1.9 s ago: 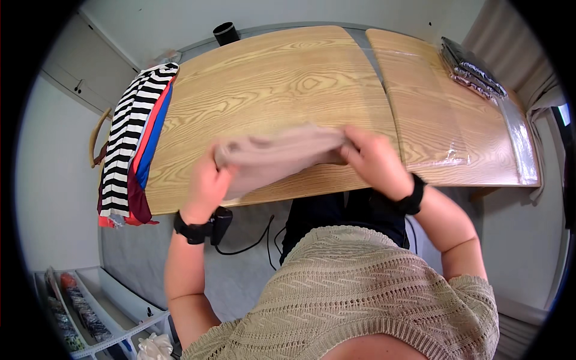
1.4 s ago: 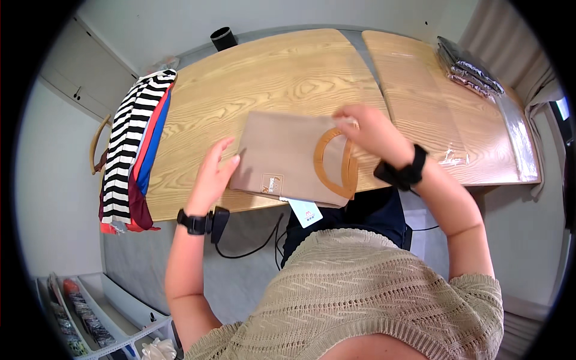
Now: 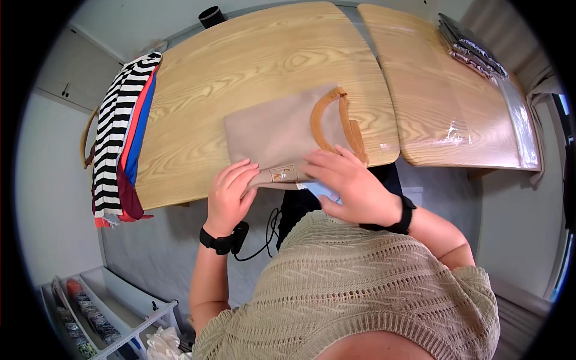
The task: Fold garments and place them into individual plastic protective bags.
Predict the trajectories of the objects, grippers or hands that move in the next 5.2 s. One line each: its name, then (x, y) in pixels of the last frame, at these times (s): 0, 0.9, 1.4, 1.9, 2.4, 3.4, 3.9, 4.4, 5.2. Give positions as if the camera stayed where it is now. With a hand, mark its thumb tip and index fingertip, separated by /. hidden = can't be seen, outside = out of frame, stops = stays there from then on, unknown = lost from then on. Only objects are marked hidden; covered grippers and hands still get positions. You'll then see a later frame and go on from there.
beige shirt with orange collar: (292, 137) (295, 140) (294, 139) (292, 138) (286, 150) (396, 168) (495, 169) (468, 135) (443, 132)
clear plastic bag: (409, 85) (409, 85) (409, 85) (409, 85) (409, 85) (409, 85) (413, 94) (270, 107) (263, 107)
left hand: (249, 189)/(256, 173) (260, 189)/(260, 174) (257, 193)/(259, 178) (261, 196)/(261, 181) (227, 149)/(245, 149) (317, 135)/(324, 103) (377, 122)/(369, 96) (247, 167)/(230, 142) (268, 176)/(266, 148)
right hand: (325, 199)/(308, 167) (350, 190)/(342, 183) (344, 179)/(340, 170) (313, 187)/(300, 162) (313, 179)/(295, 163) (430, 186)/(433, 174) (487, 188)/(492, 185) (463, 160)/(469, 152) (441, 158)/(446, 154)

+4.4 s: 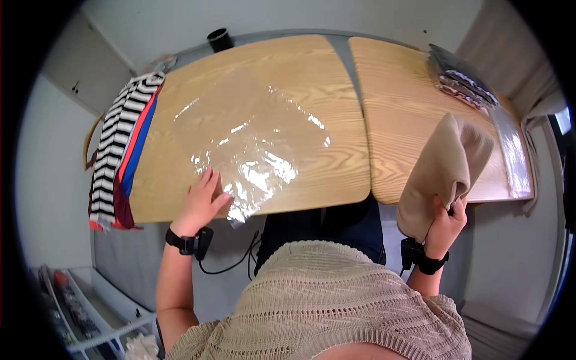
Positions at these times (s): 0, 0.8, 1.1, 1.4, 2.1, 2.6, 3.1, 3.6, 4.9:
beige shirt with orange collar: (443, 173) (412, 172) (322, 171) (307, 187) (305, 159) (285, 148) (294, 166) (290, 168) (272, 151)
clear plastic bag: (249, 144) (241, 145) (237, 141) (244, 138) (246, 136) (243, 132) (246, 134) (252, 133) (242, 133)
left hand: (226, 197)/(214, 172) (244, 208)/(243, 182) (233, 190)/(238, 159) (239, 189)/(243, 157) (251, 190)/(256, 156) (267, 196)/(281, 160) (269, 193)/(283, 166) (259, 202)/(259, 177) (250, 203)/(250, 188)
right hand: (436, 198)/(442, 190) (410, 198)/(415, 193) (350, 202)/(344, 181) (325, 203)/(322, 187) (307, 173)/(314, 165) (286, 151)/(298, 145) (316, 151)/(304, 150) (316, 148)/(307, 144) (294, 149)/(292, 153)

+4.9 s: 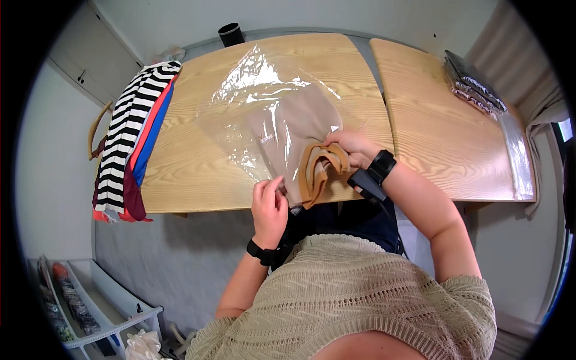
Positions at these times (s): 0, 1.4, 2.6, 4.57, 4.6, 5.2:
beige shirt with orange collar: (299, 142) (274, 116) (258, 121) (254, 122) stops
clear plastic bag: (275, 121) (288, 127) (271, 134) (274, 141) (274, 142) (265, 137)
left hand: (278, 193)/(280, 177) (308, 205)/(313, 193) (296, 213)/(302, 201) (250, 182)/(229, 164) (250, 182)/(229, 165) (240, 182)/(226, 166)
right hand: (322, 142)/(318, 145) (270, 136)/(274, 154) (271, 129)/(271, 130) (243, 150)/(237, 127) (243, 155)/(236, 131) (227, 157)/(218, 138)

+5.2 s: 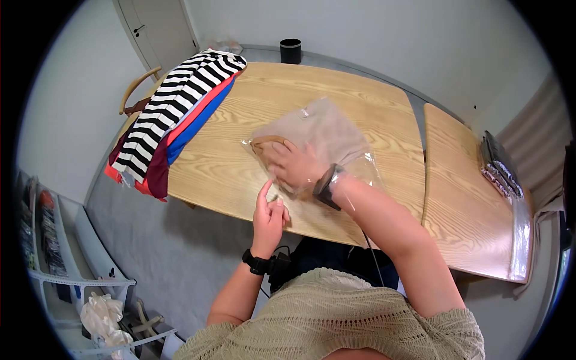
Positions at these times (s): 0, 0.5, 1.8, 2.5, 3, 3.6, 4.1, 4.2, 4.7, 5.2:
beige shirt with orange collar: (311, 146) (313, 147) (313, 147) (361, 167) (366, 178) (364, 195) (364, 196) (364, 196) (362, 197) (369, 194)
clear plastic bag: (317, 166) (332, 174) (359, 207) (358, 204) (364, 213) (363, 203) (364, 198) (365, 198) (362, 197) (368, 194)
left hand: (281, 201)/(271, 180) (274, 187)/(265, 175) (276, 191)/(285, 170) (295, 224)/(313, 207) (296, 219)/(306, 211) (297, 198)/(294, 215) (298, 189)/(293, 206) stops
right hand: (273, 171)/(269, 149) (318, 218)/(311, 195) (422, 253)/(422, 242) (407, 218)/(388, 201) (415, 229)/(405, 221) (420, 218)/(410, 230) (418, 216)/(415, 226) (419, 206)/(417, 213) (419, 196)/(414, 202) (421, 219)/(429, 211)

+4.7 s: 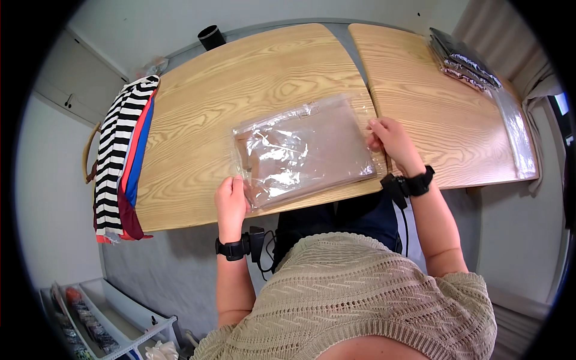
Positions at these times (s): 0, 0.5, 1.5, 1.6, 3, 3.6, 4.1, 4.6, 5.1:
beige shirt with orange collar: (304, 150) (308, 145) (303, 150) (303, 150) (301, 149) (283, 155) (257, 143) (264, 134) (303, 148)
clear plastic bag: (304, 150) (308, 145) (303, 149) (304, 149) (302, 149) (285, 156) (252, 144) (259, 135) (299, 148)
left hand: (238, 175)/(243, 191) (240, 173)/(244, 187) (300, 177)/(291, 143) (300, 178)/(292, 144) (273, 208)/(272, 187) (222, 188)/(224, 181) (172, 175)/(182, 142) (197, 173)/(190, 157) (242, 165)/(224, 145)
right hand: (370, 122)/(369, 130) (383, 147)/(389, 135) (310, 160)/(308, 133) (310, 161)/(308, 134) (361, 182)/(358, 167) (357, 183)/(350, 127) (310, 130)/(310, 116) (325, 130)/(334, 118) (350, 152)/(362, 120)

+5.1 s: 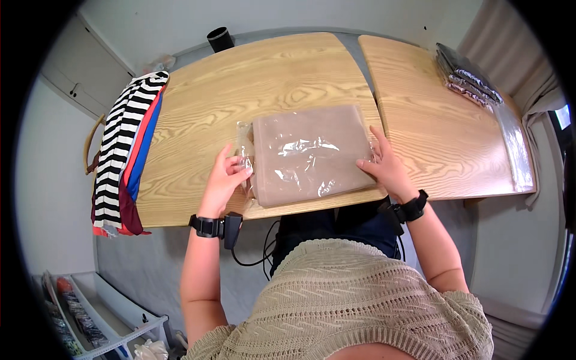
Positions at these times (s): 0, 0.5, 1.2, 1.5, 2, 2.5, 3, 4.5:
beige shirt with orange collar: (311, 155) (308, 154) (306, 153) (306, 154) (314, 154) (312, 154) (312, 154) (328, 139)
clear plastic bag: (307, 155) (305, 154) (304, 153) (304, 154) (313, 154) (310, 154) (310, 154) (329, 139)
left hand: (249, 168)/(232, 147) (300, 170)/(295, 132) unknown
right hand: (357, 162)/(369, 130) (324, 159)/(323, 130) (322, 165)/(320, 139) (322, 165)/(319, 138) (365, 133)/(371, 120) (359, 148)/(360, 148) (365, 139)/(364, 151) (353, 152)/(336, 146)

